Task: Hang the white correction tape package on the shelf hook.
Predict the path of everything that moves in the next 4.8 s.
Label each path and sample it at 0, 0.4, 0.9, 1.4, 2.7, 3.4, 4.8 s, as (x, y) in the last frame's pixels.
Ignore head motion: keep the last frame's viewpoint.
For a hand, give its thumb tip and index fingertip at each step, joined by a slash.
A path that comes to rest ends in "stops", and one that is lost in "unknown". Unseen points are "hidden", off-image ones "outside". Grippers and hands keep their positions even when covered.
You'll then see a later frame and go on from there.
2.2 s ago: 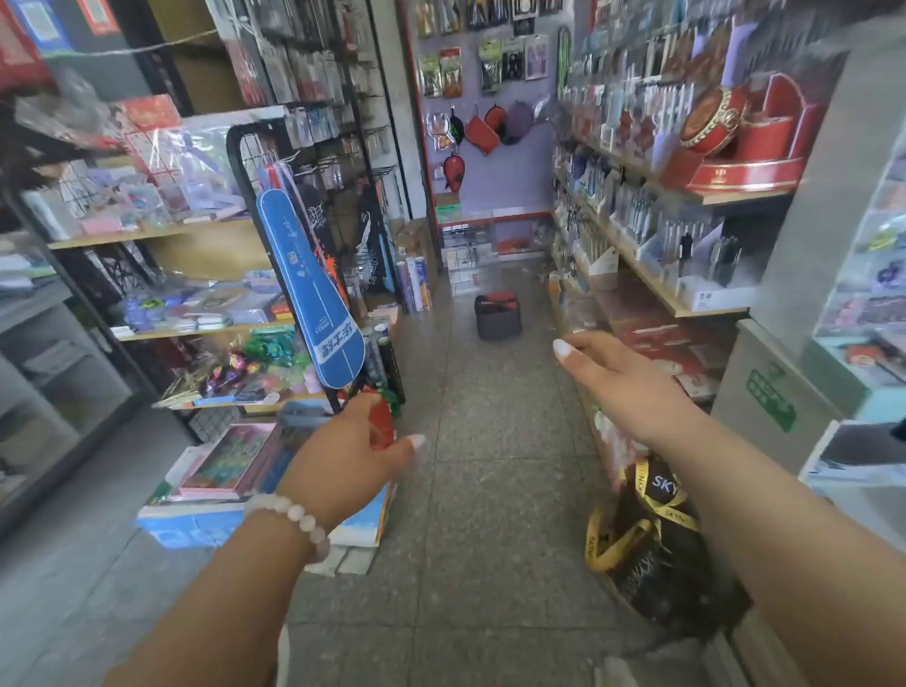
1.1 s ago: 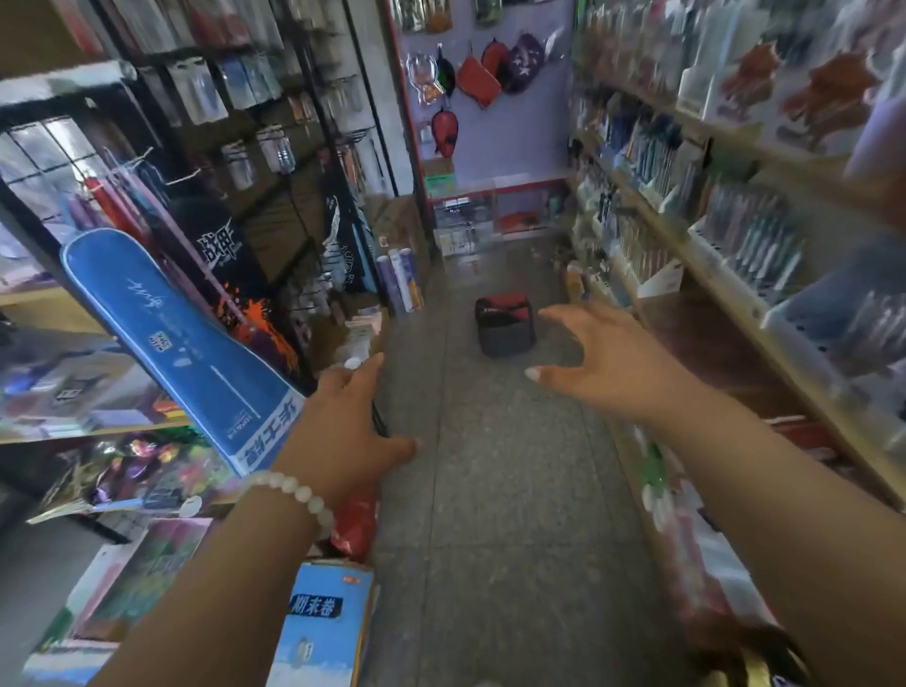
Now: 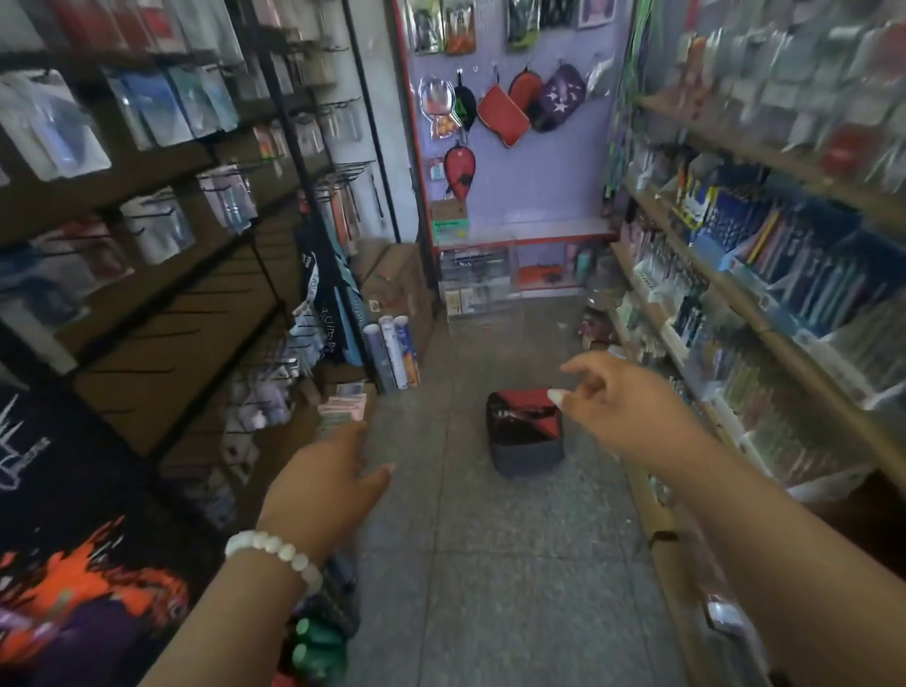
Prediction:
left hand: (392, 457)/(367, 418) (415, 343)/(395, 323) (376, 264)/(360, 253) (347, 244)/(338, 239) (289, 261)/(282, 263) (329, 350)/(312, 357) (341, 401)/(340, 405)
right hand: (548, 388)/(558, 364) (515, 277)/(521, 272) (443, 216)/(451, 215) (393, 201)/(399, 203) (292, 237)/(290, 239) (328, 312)/(324, 312) (354, 390)/(358, 391)

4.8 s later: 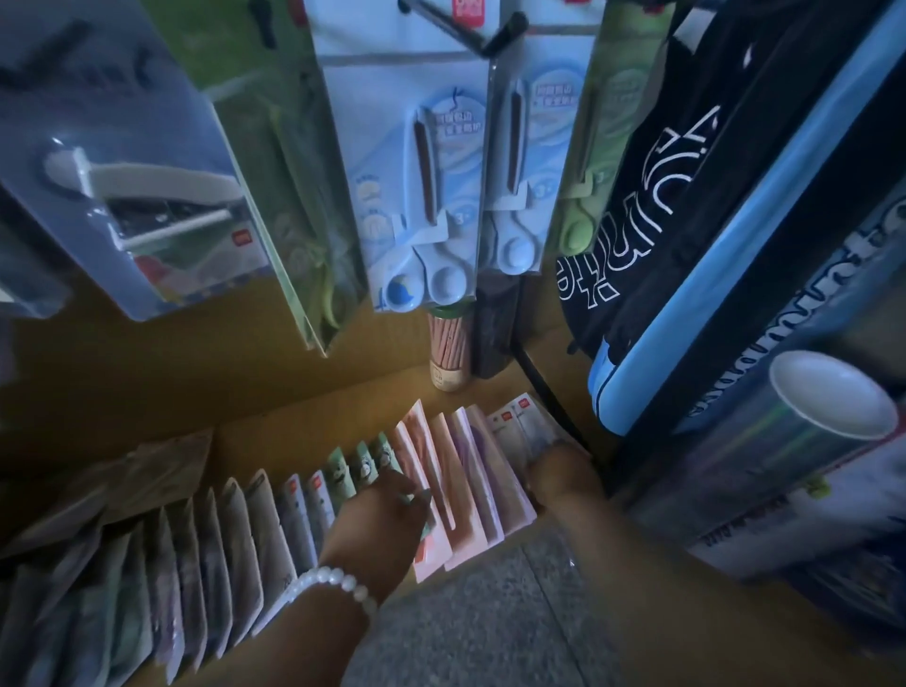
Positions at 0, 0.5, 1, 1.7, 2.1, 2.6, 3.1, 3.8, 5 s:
white correction tape package (pink tape): (521, 432) (524, 439) (524, 442) (422, 448) (420, 448) (388, 450) (381, 443) (387, 437) hidden
white correction tape package (blue tape): hidden hidden hidden (523, 422) (507, 412) (485, 398) (413, 452) (419, 454) hidden
white correction tape package (pink tape): hidden hidden hidden hidden hidden (553, 434) (553, 434) (525, 417) hidden
left hand: (420, 487)/(419, 483) (433, 476)/(437, 492) (441, 480)/(447, 493) (438, 452)/(438, 452) (427, 465)/(429, 457) (408, 465)/(406, 450) (424, 452)/(425, 445) (428, 454)/(425, 448) unknown
right hand: (535, 457)/(547, 463) (549, 442)/(566, 432) (563, 458)/(560, 458) (519, 430)/(522, 426) unknown

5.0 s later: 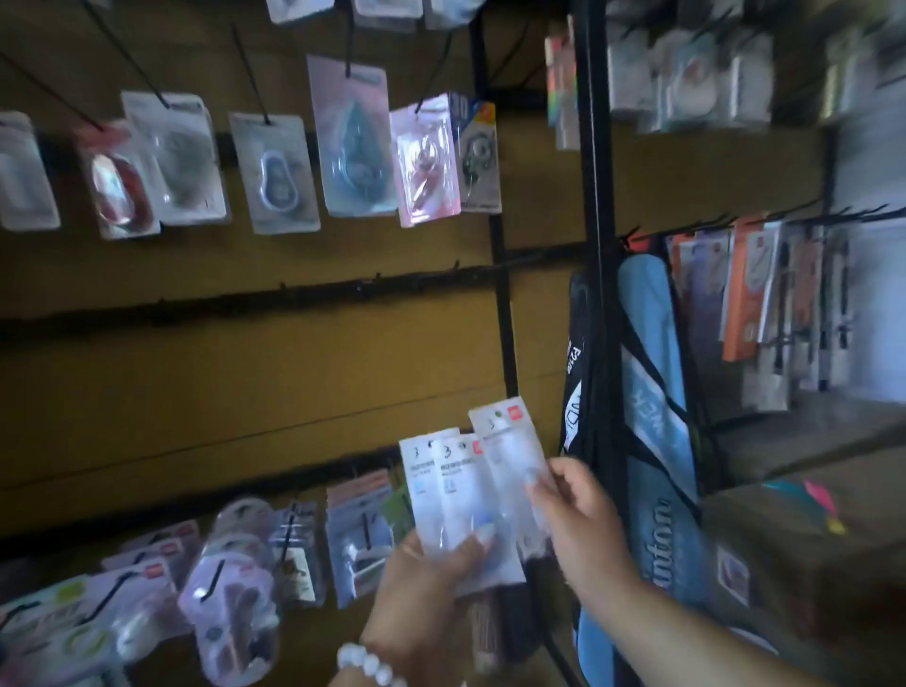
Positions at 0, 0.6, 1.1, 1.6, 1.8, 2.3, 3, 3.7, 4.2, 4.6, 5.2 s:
white correction tape package (pink tape): (428, 489) (418, 422) (423, 419) (436, 407) (438, 420) (441, 432) (454, 401) (550, 288) (546, 295) (545, 291) (519, 303)
white correction tape package (blue tape): (476, 510) (470, 438) (475, 430) (496, 413) (546, 317) (543, 291) (517, 301) (517, 301) (517, 301) (517, 301) hidden
white correction tape package (pink tape): (512, 472) (555, 289) (532, 298) (520, 295) (520, 295) (520, 295) hidden hidden hidden hidden hidden
left hand: (500, 555)/(503, 524) (488, 478)/(479, 450) (492, 467)/(492, 445) (494, 434)/(497, 421) (457, 427)/(467, 431) (458, 442)/(463, 442) (455, 425)/(474, 413) (453, 430)/(482, 444) (445, 450)/(473, 461) (446, 454)/(473, 465) (431, 463)/(452, 471)
right hand: (521, 477)/(527, 489) (567, 281)/(564, 304) (532, 293)/(551, 315) (471, 389)/(488, 421) (543, 300)/(538, 323) (540, 267)/(546, 291) (459, 365)/(478, 393) (553, 271)/(552, 292) (558, 276)/(556, 308) (559, 268)/(550, 295) (527, 302)/(534, 324)

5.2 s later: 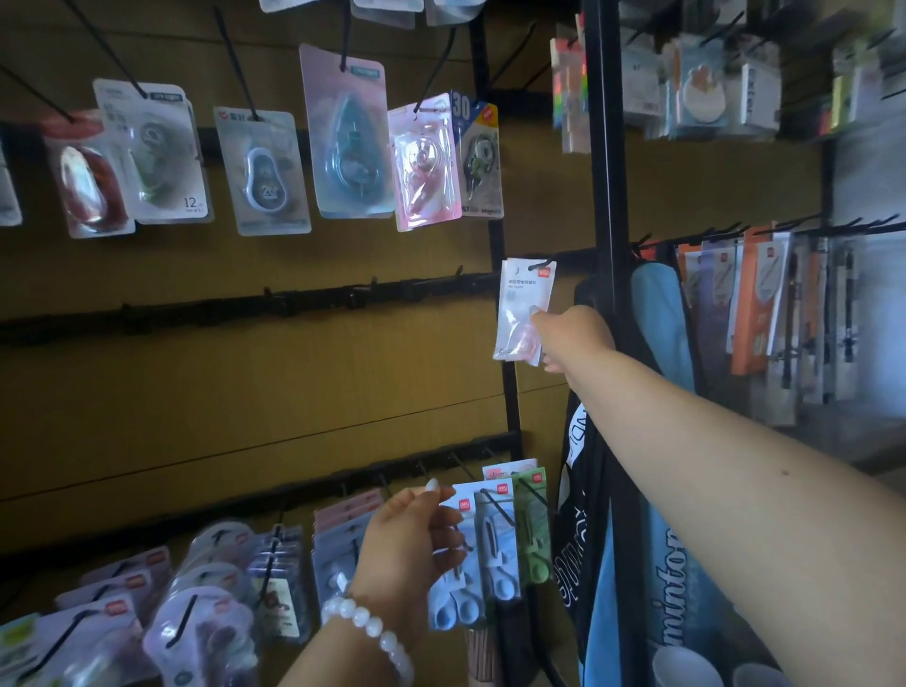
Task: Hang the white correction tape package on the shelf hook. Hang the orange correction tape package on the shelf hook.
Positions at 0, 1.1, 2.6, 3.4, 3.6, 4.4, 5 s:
orange correction tape package: hidden outside outside outside outside (497, 632) (484, 348)
orange correction tape package: hidden hidden outside outside outside (408, 570) (393, 343)
orange correction tape package: hidden hidden outside outside outside outside (379, 443)
left hand: (431, 486)/(455, 495) outside outside outside outside outside/(431, 662) (411, 432)/(401, 419)
right hand: (534, 309)/(541, 333) outside outside outside outside (539, 637)/(534, 625) (529, 354)/(519, 367)

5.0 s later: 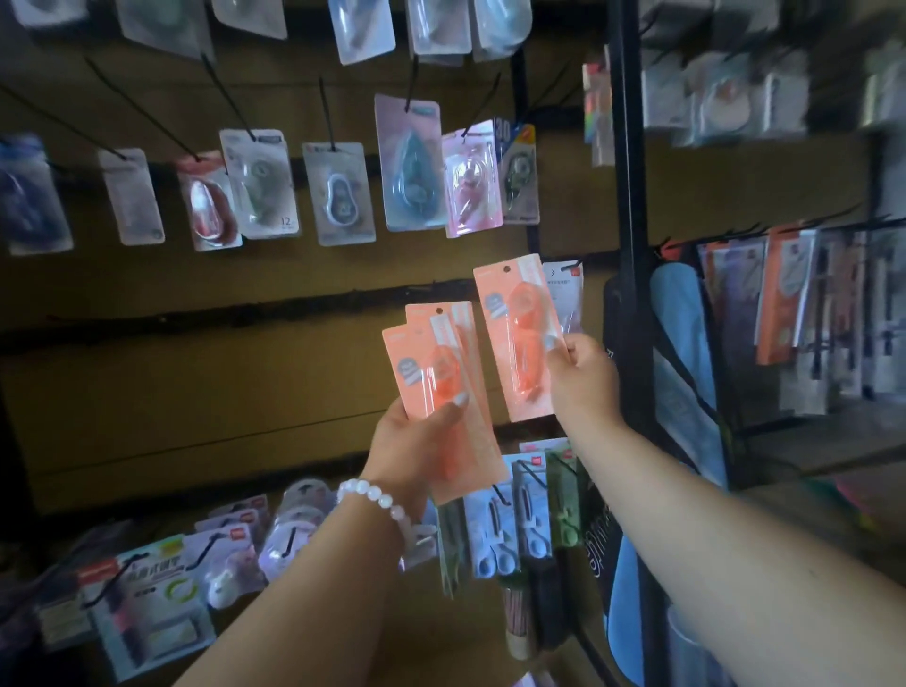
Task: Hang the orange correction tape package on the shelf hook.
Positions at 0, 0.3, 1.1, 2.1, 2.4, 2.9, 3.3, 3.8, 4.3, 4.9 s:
orange correction tape package: (521, 337) (512, 330) (487, 331) (467, 328) (467, 328) hidden hidden hidden hidden hidden
orange correction tape package: (450, 333) (441, 345) (442, 348) (513, 329) (510, 336) (492, 333) (490, 326) (490, 326) (490, 326) hidden
orange correction tape package: (440, 408) (433, 421) (434, 425) (453, 423) (452, 426) (451, 431) (454, 419) (483, 380) (510, 335) (493, 333)
left hand: (464, 400)/(456, 391) (452, 410)/(445, 401) (448, 412)/(442, 408) (467, 405)/(461, 403) (463, 410)/(460, 406) (442, 399)/(454, 407) (465, 387)/(468, 410) (462, 386)/(472, 407) (448, 398)/(461, 413) (441, 436)/(443, 447)
right hand: (557, 342)/(549, 352) (544, 324)/(537, 333) (507, 335)/(513, 350) (530, 312)/(523, 323) (530, 321)/(523, 326) (525, 328)/(524, 332) (516, 346)/(521, 367) (481, 358)/(485, 375) (516, 307)/(517, 322) (502, 310)/(522, 334)

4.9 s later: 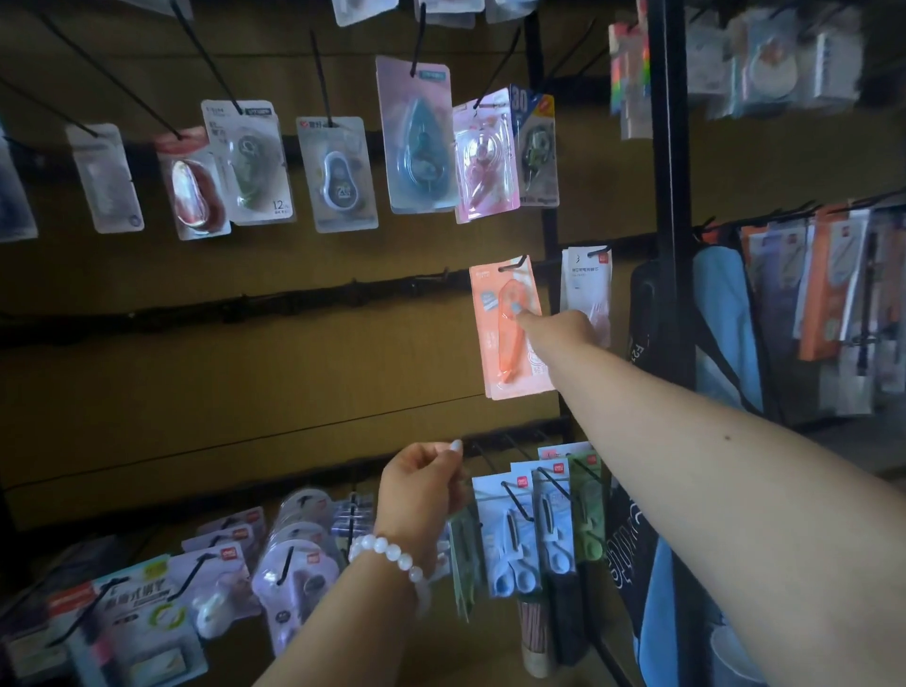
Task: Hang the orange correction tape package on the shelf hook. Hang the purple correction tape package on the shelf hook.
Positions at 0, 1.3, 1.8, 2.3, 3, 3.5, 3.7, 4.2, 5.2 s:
left hand: (457, 446)/(459, 459) outside outside outside outside outside outside outside outside
right hand: (523, 301)/(545, 328) outside outside outside outside outside outside outside outside

